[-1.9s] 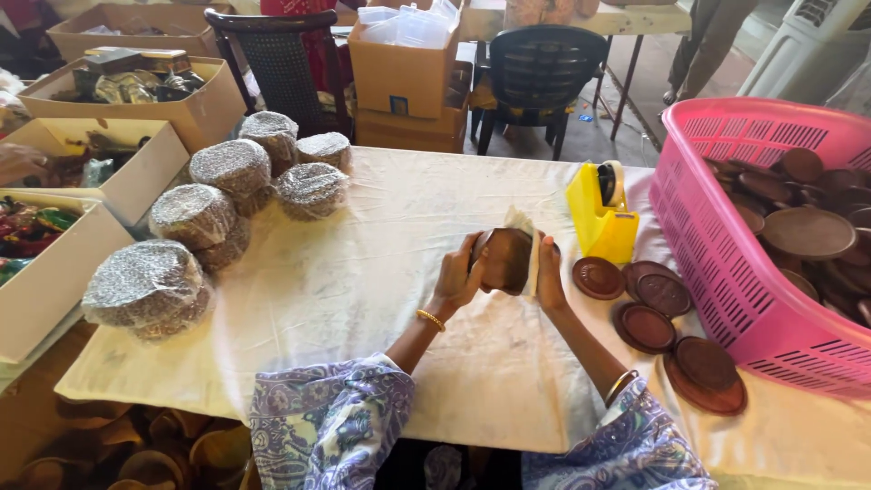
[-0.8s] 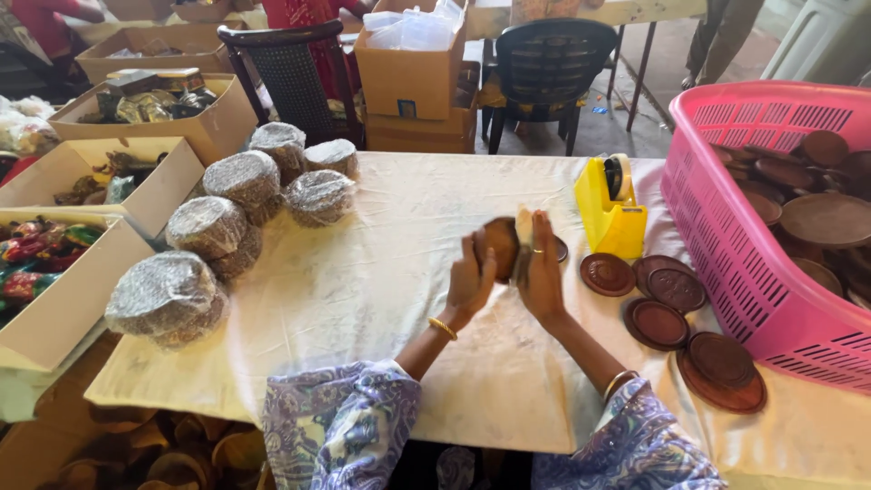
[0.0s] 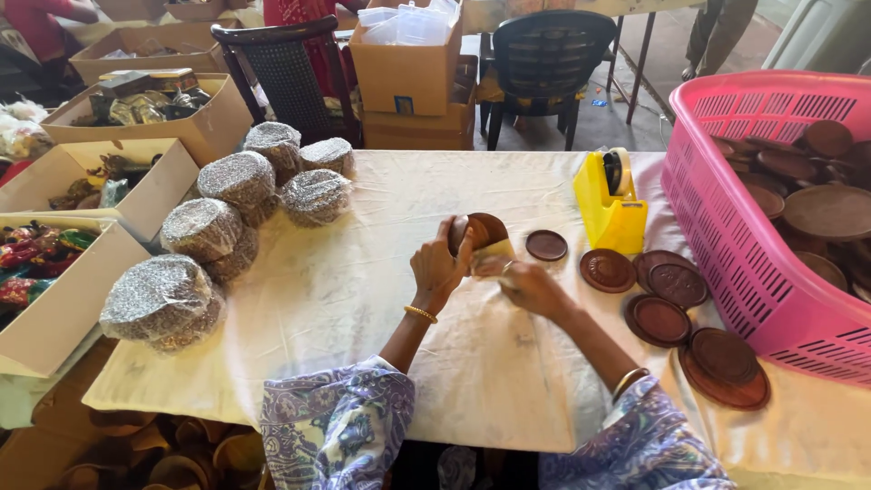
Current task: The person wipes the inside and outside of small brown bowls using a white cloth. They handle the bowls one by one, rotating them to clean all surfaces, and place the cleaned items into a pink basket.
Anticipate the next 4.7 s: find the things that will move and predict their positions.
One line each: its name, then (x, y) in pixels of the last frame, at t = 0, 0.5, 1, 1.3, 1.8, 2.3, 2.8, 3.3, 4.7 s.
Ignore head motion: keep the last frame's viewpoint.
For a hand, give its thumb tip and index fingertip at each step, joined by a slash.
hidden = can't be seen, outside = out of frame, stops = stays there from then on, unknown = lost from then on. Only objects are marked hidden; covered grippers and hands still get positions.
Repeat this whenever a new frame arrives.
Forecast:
small brown wooden bowl: (478, 237) (486, 263) (479, 244) (480, 272) (480, 256) (501, 255) (497, 253) (499, 255) (490, 247)
white wiping cloth: (495, 257) (512, 256) (498, 261) (506, 262) (519, 245) (515, 261) (505, 262) (514, 258) (512, 243)
left hand: (470, 231)/(452, 215) (496, 256)/(485, 231) (478, 242)/(461, 219) (481, 261)/(474, 235) (482, 247)/(462, 221) (508, 260)/(492, 221) (498, 250)/(488, 219) (505, 252)/(493, 221) (473, 233)/(468, 220)
right hand: (497, 281)/(481, 268) (509, 286)/(505, 249) (502, 283)/(488, 268) (523, 273)/(499, 259) (524, 255)/(526, 240) (513, 271)/(509, 258) (512, 281)/(496, 275) (513, 275)/(506, 266) (515, 253)/(523, 245)

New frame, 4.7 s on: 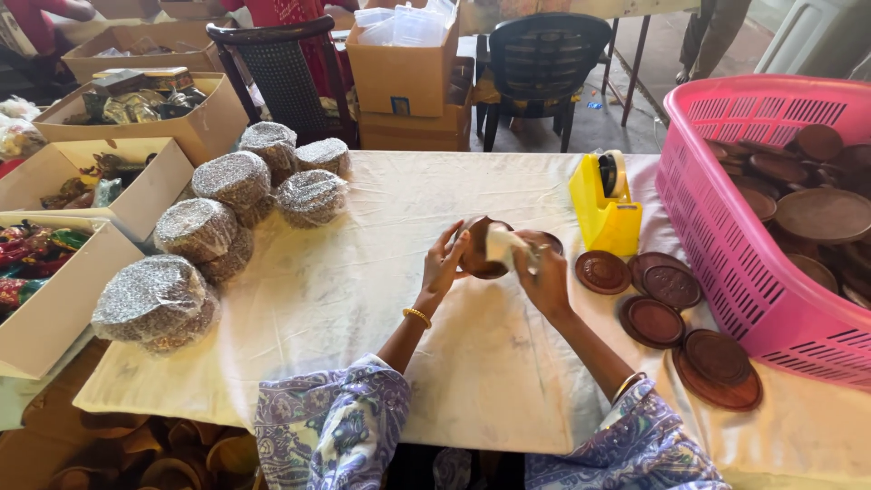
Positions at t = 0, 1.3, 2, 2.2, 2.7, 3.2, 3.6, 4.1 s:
small brown wooden bowl: (482, 248) (491, 246) (502, 240) (508, 247) (500, 234) (509, 240) (514, 255) (509, 245)
white wiping cloth: (504, 244) (501, 244) (503, 260) (501, 273) (516, 246) (504, 246) (523, 245) (510, 250)
left hand: (465, 234)/(460, 221) (481, 242)/(478, 231) (493, 250)/(481, 227) (500, 260)/(488, 232) (489, 247)/(478, 223) (487, 247)/(482, 229) (507, 254)/(497, 231) (496, 246)/(490, 229)
right hand: (507, 253)/(514, 245) (487, 273)/(489, 240) (503, 266)/(504, 254) (500, 269)/(500, 264) (530, 240)/(525, 227) (499, 268)/(497, 248) (528, 260)/(527, 253) (509, 272)/(495, 264)

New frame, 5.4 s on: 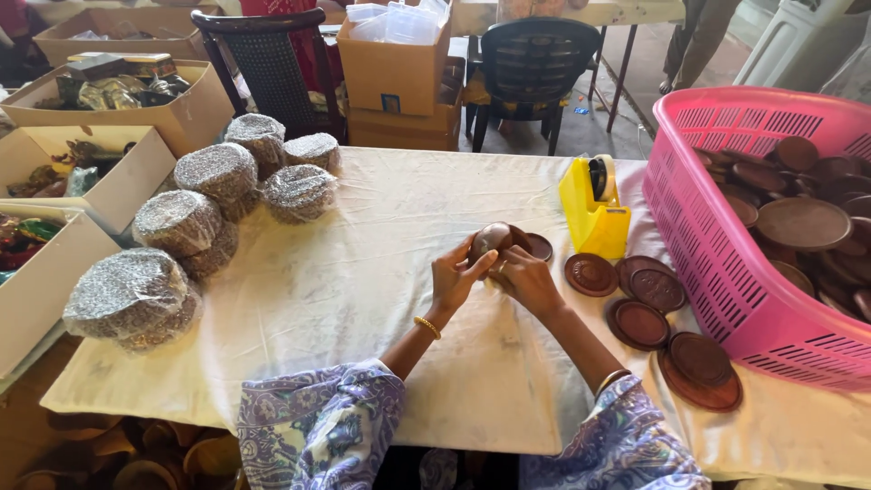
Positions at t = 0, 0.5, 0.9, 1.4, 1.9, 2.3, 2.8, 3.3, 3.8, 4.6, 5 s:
small brown wooden bowl: (498, 246) (506, 253) (507, 254) (499, 239) (511, 235) (505, 237) (514, 238) (508, 242) (514, 243) (500, 239) (512, 253)
white wiping cloth: (495, 269) (511, 254) (528, 242) (511, 259) (518, 256) (508, 255) (517, 252) (506, 257) (510, 260) (518, 240) (533, 241)
left hand: (493, 253)/(484, 231) (498, 255)/(494, 233) (508, 260)/(496, 230) (502, 259)/(484, 223) (506, 267)/(491, 222) (494, 253)/(483, 223) (502, 264)/(487, 228) (493, 261)/(480, 229) (499, 259)/(488, 230) (503, 267)/(479, 225) (517, 287)/(504, 240)
right hand: (493, 275)/(492, 265) (509, 265)/(505, 255) (522, 259)/(520, 248) (496, 261)/(504, 242) (523, 238)/(521, 234) (500, 258)/(499, 248) (515, 248)/(512, 244) (507, 253)/(504, 246) (504, 258)/(507, 243) (530, 243)/(520, 217) (537, 233)/(531, 217)

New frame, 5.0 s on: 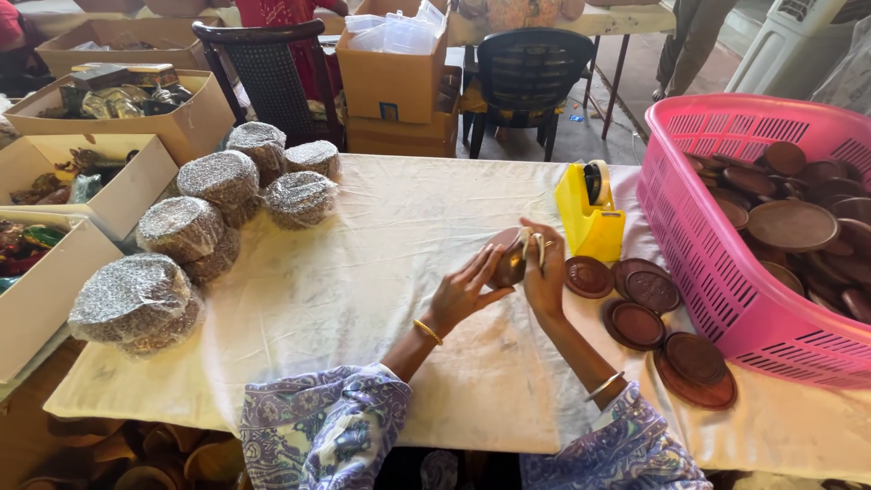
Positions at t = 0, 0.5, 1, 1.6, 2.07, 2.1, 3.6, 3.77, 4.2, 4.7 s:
small brown wooden bowl: (506, 257) (508, 255) (471, 233) (503, 256) (474, 228) (473, 228) (472, 267) (460, 257) (469, 259) (471, 257)
white wiping cloth: (527, 245) (533, 242) (541, 223) (525, 232) (503, 246) (501, 246) (519, 240) (477, 260) (484, 264) (484, 266)
left hand: (511, 291)/(498, 245) (510, 286)/(492, 241) (472, 247)/(446, 217) (498, 265)/(487, 235) (467, 244)/(450, 228) (467, 245)/(449, 229) (448, 265)/(458, 235) (441, 262)/(444, 226) (452, 265)/(456, 225) (450, 262)/(458, 226)
right hand: (530, 238)/(525, 222) (523, 236)/(521, 225) (531, 235)/(535, 208) (532, 253)/(516, 226) (495, 254)/(499, 237) (492, 256)/(497, 238) (515, 251)/(515, 234) (485, 271)/(483, 246) (479, 266)/(485, 245) (480, 265)/(486, 247)

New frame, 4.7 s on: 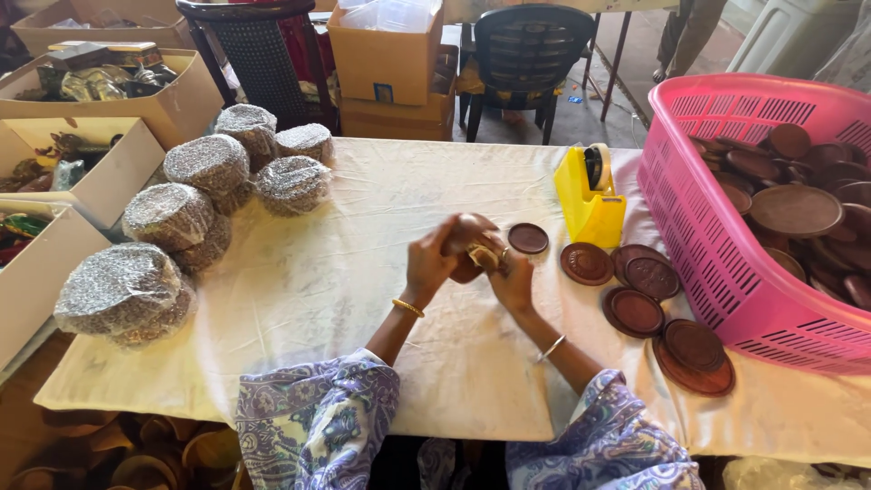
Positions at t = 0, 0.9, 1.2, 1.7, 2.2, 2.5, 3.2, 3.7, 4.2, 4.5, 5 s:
small brown wooden bowl: (470, 245) (472, 231) (457, 227) (491, 251) (426, 237) stops
white wiping cloth: (485, 253) (502, 236) (479, 239) (512, 232) (532, 227) (510, 230) (468, 228) (473, 257) (496, 242) (481, 238) (474, 250)
left hand: (450, 249)/(458, 212) (483, 234)/(452, 210) (458, 226)/(433, 211) (484, 240)/(479, 224) (461, 234)/(444, 209) (487, 264)/(480, 226) (424, 213)/(438, 217) (442, 216)/(451, 228) (453, 219)/(452, 223) (476, 237)/(463, 226) (457, 222)/(451, 221)
right hand: (480, 251)/(486, 233) (492, 251)/(491, 229) (488, 262)/(466, 235) (527, 231)/(521, 223) (568, 213)/(535, 213) (554, 216)/(509, 216) (491, 252)/(491, 250) (497, 238)/(478, 241) (495, 237)/(497, 223) (487, 235)/(492, 225) (489, 229)/(502, 229)

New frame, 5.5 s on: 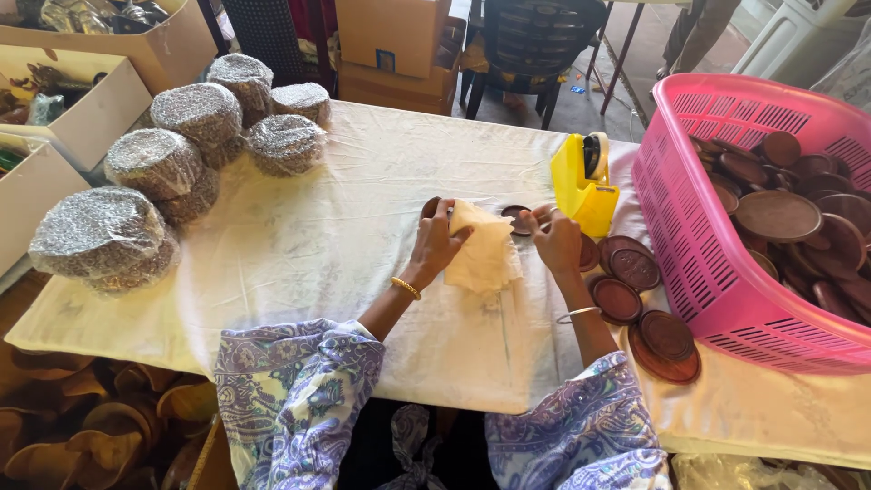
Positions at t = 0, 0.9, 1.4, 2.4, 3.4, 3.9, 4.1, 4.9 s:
white wiping cloth: (482, 248) (483, 244) (483, 240) (471, 211) (499, 205) (516, 193) (515, 193) (524, 193)
left hand: (473, 228)/(456, 202) (476, 234)/(451, 206) (471, 228)/(458, 214) (475, 205)/(462, 194) (475, 208)/(475, 204) (491, 233)/(495, 221) (489, 238)/(494, 224) (491, 240)/(493, 230)
right hand: (521, 214)/(533, 216) (502, 228)/(512, 224) (495, 229)/(525, 239) (492, 224)/(484, 211) (506, 206)/(513, 199) (514, 201)/(528, 194) (514, 201)/(527, 195) (526, 201)/(538, 196)

